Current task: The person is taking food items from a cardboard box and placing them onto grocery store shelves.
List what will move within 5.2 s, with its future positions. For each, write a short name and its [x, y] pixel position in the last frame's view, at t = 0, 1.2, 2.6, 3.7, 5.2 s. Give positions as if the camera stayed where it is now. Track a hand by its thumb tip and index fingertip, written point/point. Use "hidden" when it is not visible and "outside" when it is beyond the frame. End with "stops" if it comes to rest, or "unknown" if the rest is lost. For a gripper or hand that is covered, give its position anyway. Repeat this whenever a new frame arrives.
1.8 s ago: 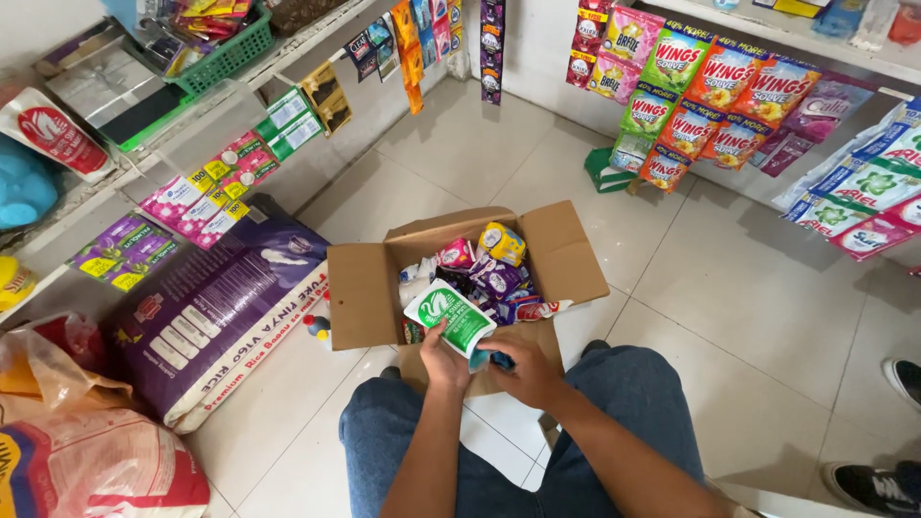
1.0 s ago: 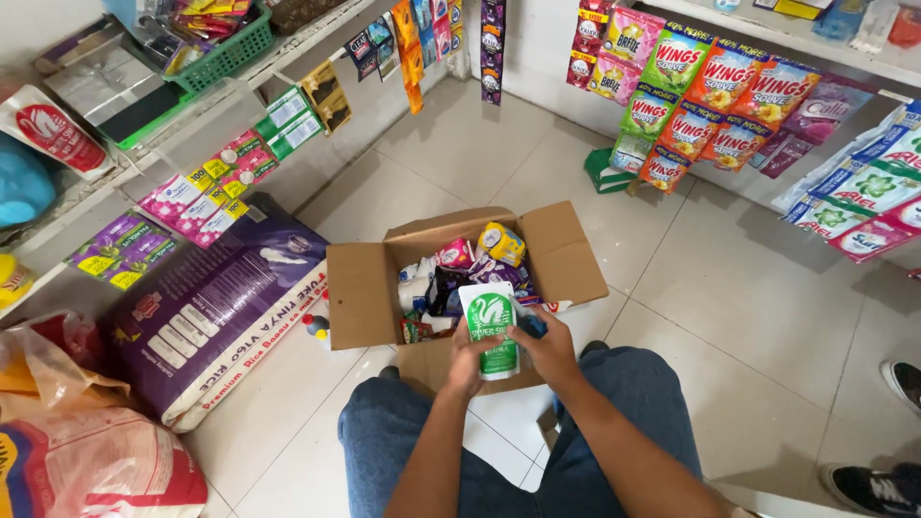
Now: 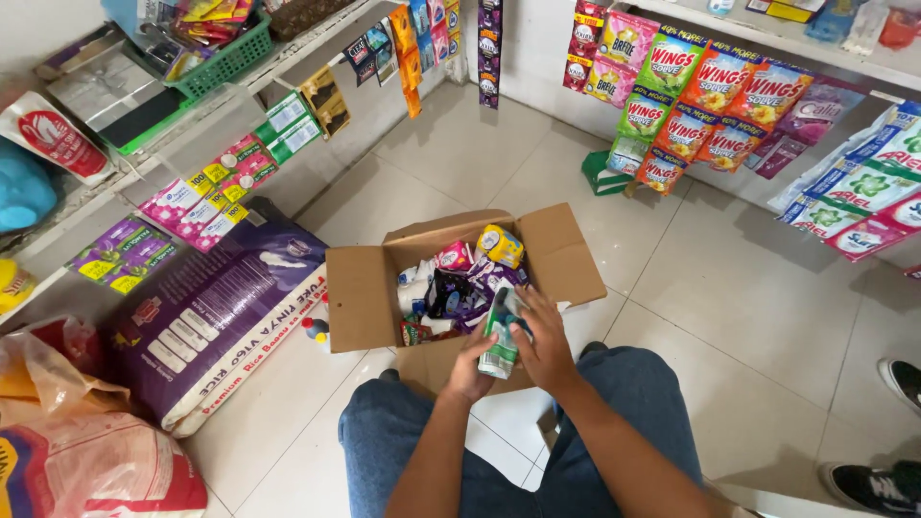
green and white vinegar pouch: [501, 334] [505, 331] [454, 315] [509, 332] [475, 339]
small blue cloth: [511, 325] [509, 303] [468, 358] [514, 311] [478, 348]
left hand: [496, 337]/[498, 308] [489, 337]/[504, 323] [430, 310]/[463, 300] [496, 331]/[510, 329] [463, 349]/[479, 338]
right hand: [511, 325]/[510, 311] [510, 334]/[508, 304] [485, 374]/[465, 350] [504, 339]/[496, 310] [481, 358]/[475, 340]

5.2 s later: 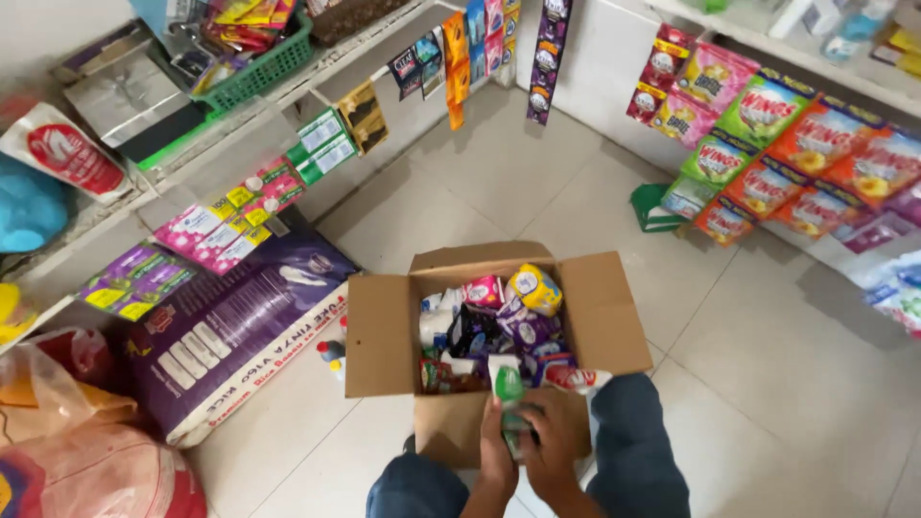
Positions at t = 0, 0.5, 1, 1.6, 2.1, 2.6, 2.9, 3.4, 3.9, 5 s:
green and white vinegar pouch: [507, 394] [495, 355] [571, 23] outside outside outside outside outside outside outside
small blue cloth: [515, 423] [521, 386] [583, 65] outside outside hidden hidden hidden hidden hidden
left hand: [493, 404]/[511, 392] [503, 368]/[490, 345] [548, 7]/outside outside outside outside outside outside outside unknown
right hand: [517, 435]/[513, 413] [507, 386]/[511, 384] [580, 24]/[582, 43] outside outside outside outside outside outside [633, 247]/[629, 225]

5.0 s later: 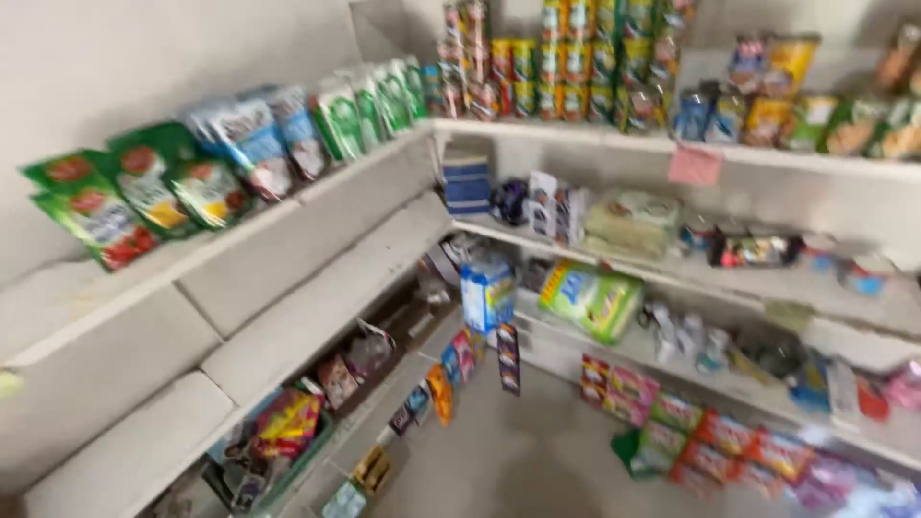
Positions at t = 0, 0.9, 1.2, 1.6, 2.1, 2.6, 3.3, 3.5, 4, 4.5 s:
right hand: [640, 476]/[631, 456] outside outside outside outside outside outside outside outside outside

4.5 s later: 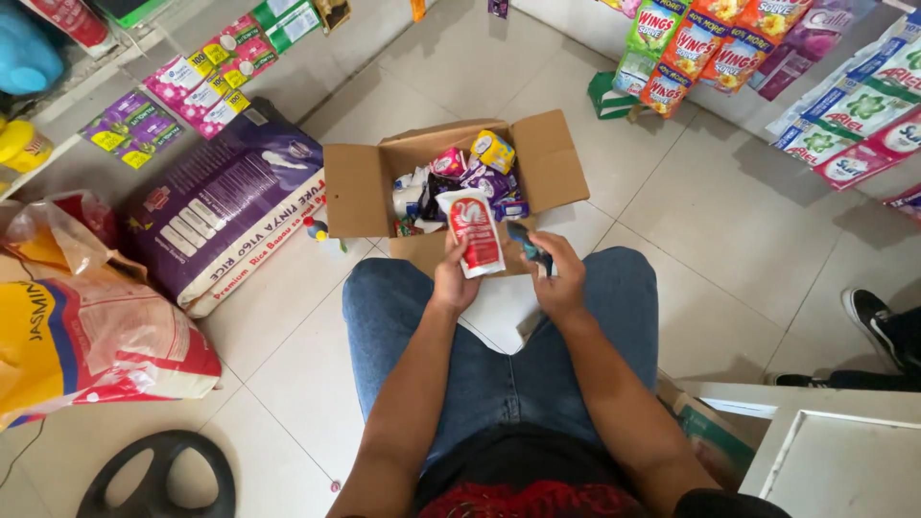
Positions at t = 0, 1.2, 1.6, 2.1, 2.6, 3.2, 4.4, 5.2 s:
red and white soy sauce pouch: [473, 233] [511, 259] [500, 248] [533, 285] [540, 291] [547, 281] [458, 240] [455, 239]
small blue cloth: [528, 246] [509, 248] [488, 266] [547, 243] [566, 252] [565, 251] [461, 276] [472, 271]
left hand: [467, 237]/[464, 218] [488, 249]/[508, 245] [468, 237]/[498, 237] [525, 265]/[537, 258] [543, 282]/[540, 261] [550, 302]/[534, 252] [426, 228]/[472, 220] [411, 235]/[469, 212]
right hand: [520, 253]/[523, 238] [519, 263]/[511, 247] [501, 282]/[488, 269] [534, 248]/[545, 222] [545, 263]/[556, 251] [544, 252]/[553, 245] [475, 292]/[459, 285] [488, 289]/[460, 272]

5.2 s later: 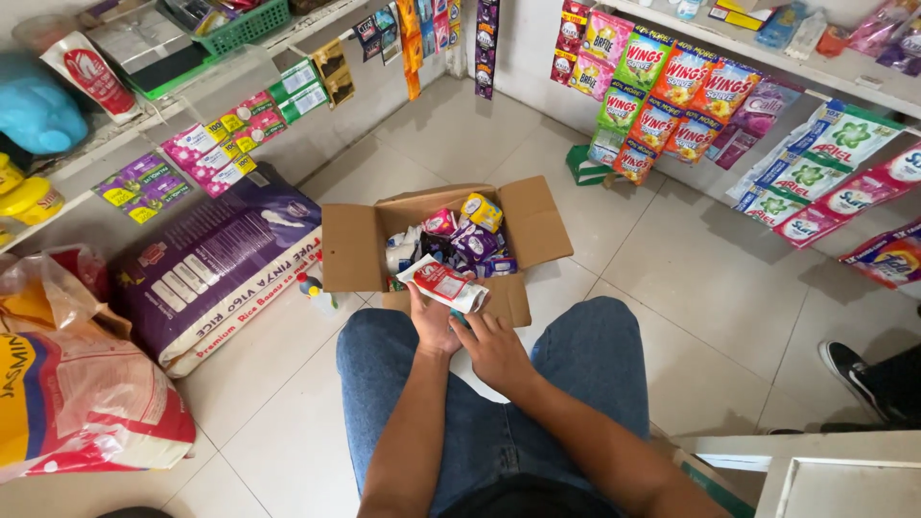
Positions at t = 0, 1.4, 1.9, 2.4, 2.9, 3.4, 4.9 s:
red and white soy sauce pouch: [443, 285] [465, 287] [457, 287] [460, 289] [483, 299] [483, 291] [467, 297]
small blue cloth: [459, 317] [491, 326] [492, 328] [499, 329] [508, 322] [506, 306] [496, 302]
left hand: [403, 284]/[455, 264] [444, 283]/[483, 278] [438, 281]/[475, 276] [442, 283]/[479, 277] [478, 296]/[492, 293] [483, 293]/[485, 286] [451, 281]/[477, 276]
right hand: [474, 334]/[448, 318] [484, 321]/[489, 319] [488, 323]/[484, 315] [490, 326]/[486, 316] [499, 301]/[498, 315] [500, 308]/[501, 311] [491, 312]/[488, 295]

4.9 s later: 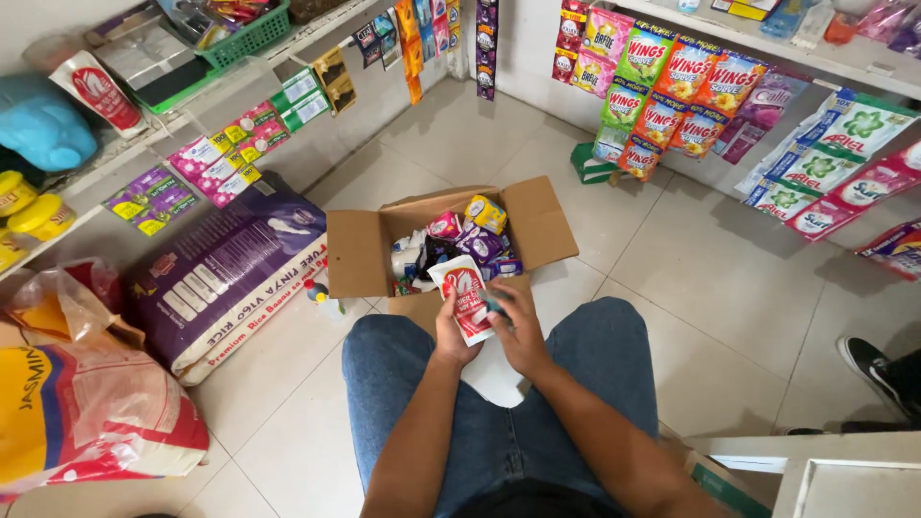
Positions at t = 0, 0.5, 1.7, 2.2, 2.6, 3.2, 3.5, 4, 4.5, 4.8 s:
red and white soy sauce pouch: [465, 298] [468, 302] [475, 303] [499, 323] [473, 305] [484, 313] stops
small blue cloth: [494, 302] [502, 328] [502, 311] [520, 292] [474, 318] [502, 299] [494, 315] [515, 299] [508, 303] [508, 303]
left hand: [449, 282]/[475, 277] [445, 288]/[467, 286] [456, 290]/[477, 291] [481, 295]/[507, 302] [447, 284]/[477, 284] [472, 290]/[490, 294] [477, 295]/[496, 298] [474, 287]/[493, 289] stops
right hand: [489, 313]/[485, 296] [482, 328]/[477, 325] [495, 319]/[494, 302] [514, 297]/[514, 284] [501, 332]/[472, 314] [503, 315]/[503, 292] [478, 324]/[493, 315] [505, 308]/[517, 301] [500, 313]/[510, 303] [501, 313]/[510, 305]

